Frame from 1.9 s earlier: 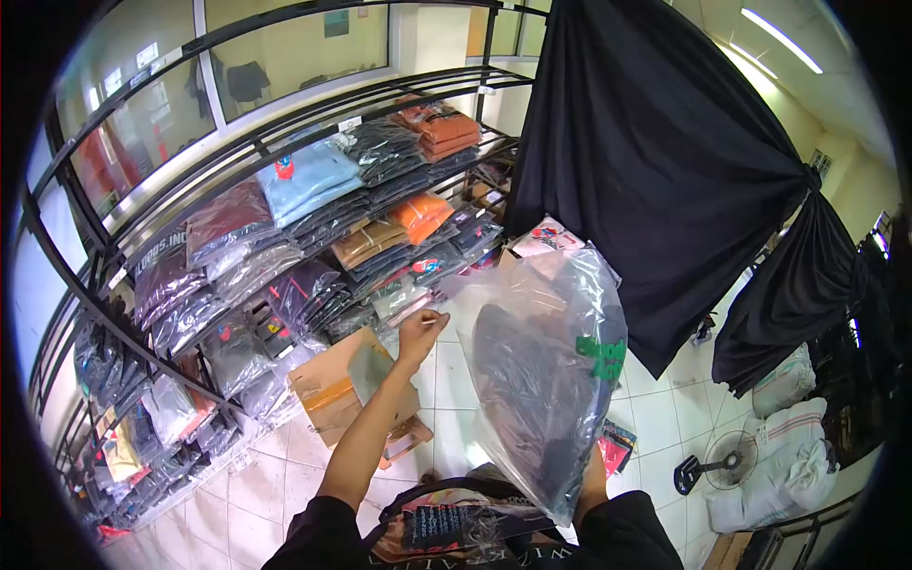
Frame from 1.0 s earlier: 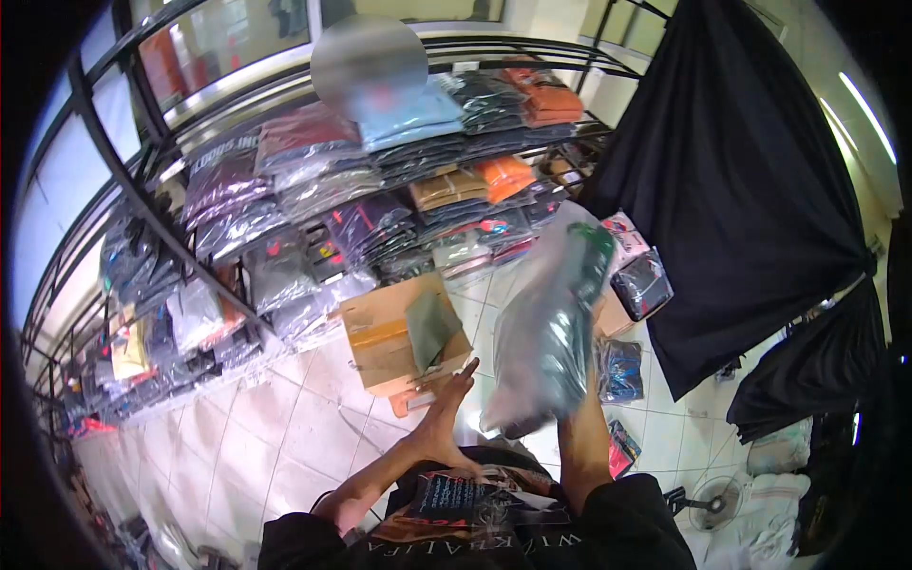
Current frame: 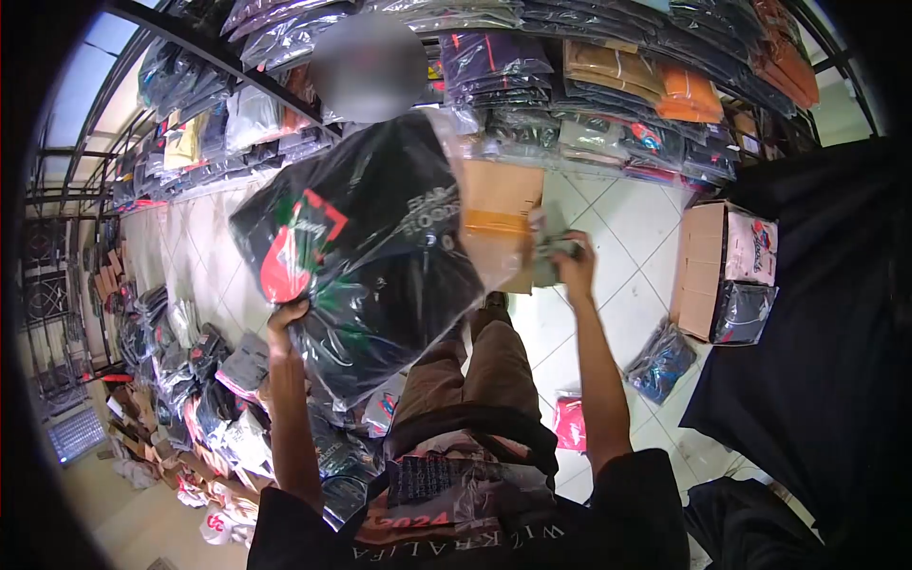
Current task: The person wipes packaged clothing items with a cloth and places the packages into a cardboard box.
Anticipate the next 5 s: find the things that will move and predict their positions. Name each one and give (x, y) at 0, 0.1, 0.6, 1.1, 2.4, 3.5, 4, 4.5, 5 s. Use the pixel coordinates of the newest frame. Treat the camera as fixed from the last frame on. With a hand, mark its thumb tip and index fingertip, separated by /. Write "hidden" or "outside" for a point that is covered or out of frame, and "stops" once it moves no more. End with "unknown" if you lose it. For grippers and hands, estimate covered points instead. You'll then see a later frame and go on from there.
bagged black "Fear Bloods" garment: (363, 256) (401, 240) (464, 230) (469, 229) (469, 229) (469, 229) (464, 239) (469, 234) (477, 227)
grey-green wiping cloth: (549, 245) (604, 244) (564, 191) (494, 164) (539, 249) (396, 277) (396, 176) (431, 171) (577, 176)
left hand: (302, 305)/(306, 287) (330, 284)/(337, 267) (425, 237)/(395, 198) (462, 222)/(426, 175) (462, 224)/(426, 176) (397, 302)/(377, 286) (399, 295)/(394, 298) (401, 297)/(394, 297) (405, 256)/(383, 235)
right hand: (555, 257)/(566, 233) (607, 264)/(624, 225) (555, 220)/(576, 177) (501, 200)/(496, 165) (552, 268)/(548, 238) (441, 295)/(411, 287) (416, 178)/(393, 175) (465, 176)/(432, 166) (580, 178)/(590, 159)

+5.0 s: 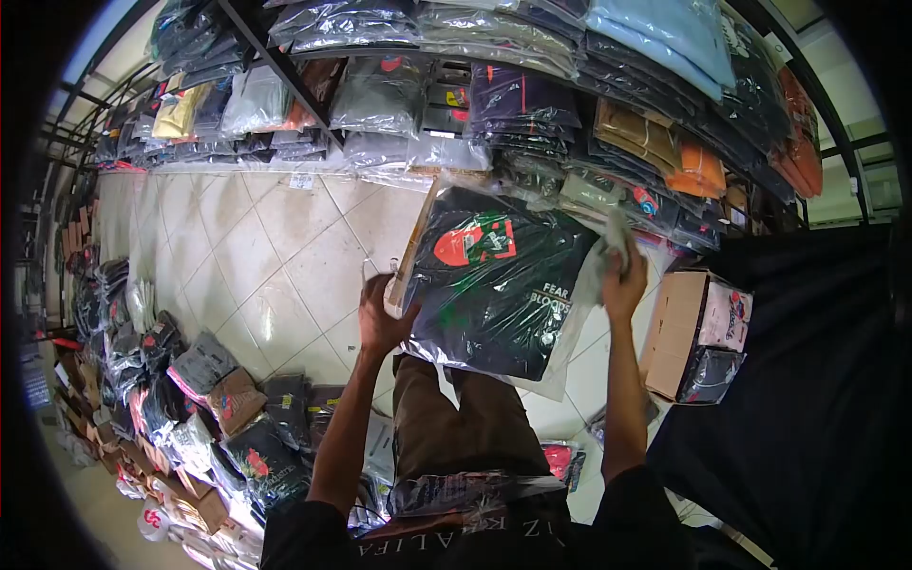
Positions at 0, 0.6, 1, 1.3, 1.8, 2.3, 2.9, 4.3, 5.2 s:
bagged black "Fear Bloods" garment: (496, 282) (489, 288) (450, 256) (476, 273) (470, 281) (470, 281) (470, 281) (470, 281) (454, 282)
grey-green wiping cloth: (610, 249) (559, 284) (562, 299) (602, 299) (518, 247) (506, 256) (528, 265) (385, 232) (591, 295)
left hand: (418, 303)/(397, 275) (444, 277)/(438, 272) (500, 308)/(507, 269) (535, 342)/(534, 312) (496, 324)/(471, 257) (481, 302)/(470, 257) (468, 291)/(472, 258) (385, 313)/(368, 297) (391, 286)/(392, 283)
right hand: (613, 252)/(624, 234) (567, 288)/(575, 268) (582, 284)/(588, 267) (618, 286)/(627, 270) (534, 264)/(526, 238) (534, 289)/(533, 258) (552, 317)/(541, 290) (417, 225)/(390, 212) (603, 292)/(622, 276)

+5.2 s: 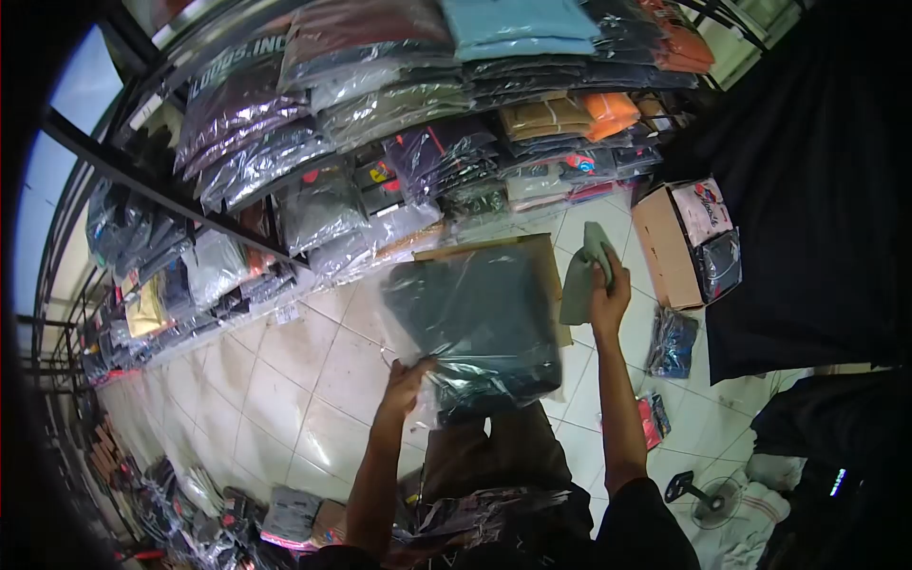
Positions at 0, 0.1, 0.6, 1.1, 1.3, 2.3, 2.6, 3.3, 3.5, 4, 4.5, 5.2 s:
bagged black "Fear Bloods" garment: (477, 328) (460, 340) (502, 361) (709, 451) (712, 470) (748, 328) (735, 268) (723, 204) (718, 209) stops
grey-green wiping cloth: (586, 274) (577, 281) (501, 298) (501, 298) (501, 298) hidden hidden hidden hidden hidden hidden hidden
left hand: (432, 360)/(430, 357) (409, 360)/(409, 358) (563, 445)/(550, 438) (711, 531)/(739, 500) (707, 406)/(708, 386) (743, 296)/(741, 279) (724, 230)/(718, 238) (711, 208)/(723, 195) (709, 216)/(719, 205) (719, 215)/(723, 206) (689, 213)/(703, 220) (695, 212)/(714, 216)
right hand: (594, 267)/(600, 246) (584, 276)/(594, 253) (602, 409)/(575, 352) (705, 487)/(701, 477) (707, 503)/(705, 498) (748, 368)/(744, 364) (753, 293)/(746, 291) (715, 226)/(730, 222) (708, 226)/(721, 220) (712, 215)/(724, 217) (703, 268)/(715, 255) (713, 274)/(720, 254)

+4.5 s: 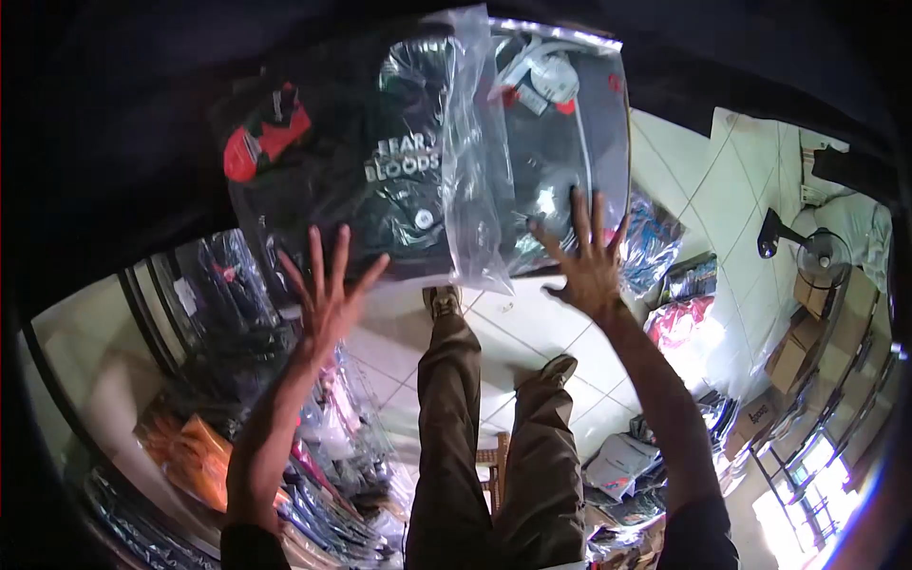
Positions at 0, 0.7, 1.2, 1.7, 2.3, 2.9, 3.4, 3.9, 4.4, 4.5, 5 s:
bundle of bagged grey-brown garments: (650, 245) (650, 245) (650, 245) (650, 245) (650, 245) (638, 239) (728, 415) (693, 475) (668, 470) (670, 480) (678, 510)
left hand: (363, 290)/(391, 256) (356, 249)/(378, 197) (375, 240)/(385, 205) (375, 233)/(381, 188) (632, 308)/(659, 266) (661, 313)/(652, 289) (764, 438)/(759, 432) (736, 560)/(769, 513) (712, 547)/(730, 527) (711, 551)/(726, 534) (727, 568)/(739, 559)
right hand: (542, 283)/(526, 221) (570, 205)/(530, 176) (560, 220)/(530, 176) (563, 212)/(529, 177) (671, 285)/(701, 261) (663, 275)/(667, 271) (750, 504)/(755, 501) (713, 513)/(704, 499) (673, 543)/(673, 529) (674, 553)/(675, 542) (683, 567)/(678, 567)

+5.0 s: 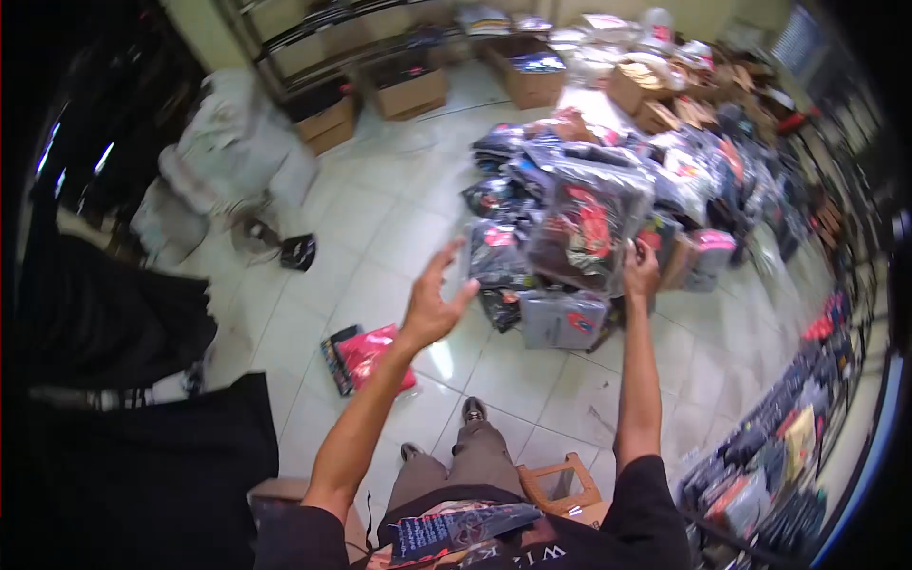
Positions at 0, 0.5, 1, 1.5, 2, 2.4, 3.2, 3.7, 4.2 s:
bundle of bagged grey-brown garments: (587, 221) (576, 244) (576, 244) (576, 244) (576, 244) hidden hidden hidden hidden
bagged black garment with colorful print and neon tag: (341, 356) (341, 356) (341, 356) (341, 356) (341, 356) (341, 356) (333, 374) (260, 474) (243, 486)
left hand: (473, 290)/(457, 246) (154, 557)/(148, 523) unknown
right hand: (625, 246)/(636, 245) (424, 343)/(424, 332) (351, 368)/(350, 356) (342, 385)/(339, 373) (340, 365)/(337, 356) (364, 338)/(357, 333) (343, 371)/(341, 359) (283, 444)/(276, 444) (233, 452)/(237, 478)

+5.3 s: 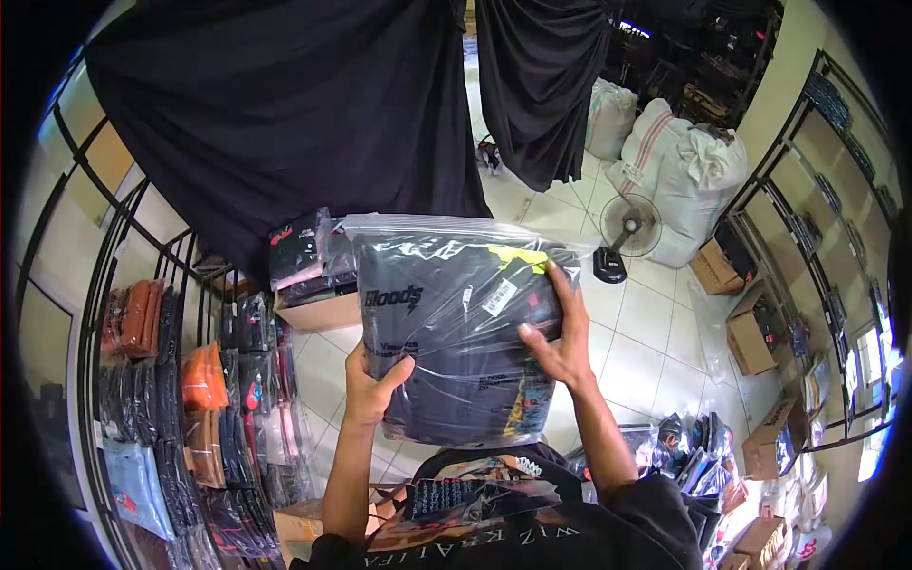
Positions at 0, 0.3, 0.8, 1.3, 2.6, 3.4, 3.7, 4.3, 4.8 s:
grey-green wiping cloth: hidden hidden hidden hidden outside (259, 547) (244, 564) (250, 551) (257, 568)
bagged black garment with colorful print and neon tag: (459, 331) (453, 328) (450, 333) (457, 345) outside outside outside (309, 565) (309, 565)
left hand: (412, 361)/(401, 337) (410, 363)/(398, 336) (406, 364)/(393, 340) (409, 346)/(408, 341) outside outside outside (320, 562)/outside (322, 562)/outside
right hand: (514, 330)/(551, 264) (508, 310)/(559, 259) (497, 311)/(543, 261) (512, 324)/(537, 283) (344, 506)/(333, 501) (281, 517)/(263, 502) (263, 533)/(249, 520) (269, 529)/(263, 531) (294, 546)/(282, 552)

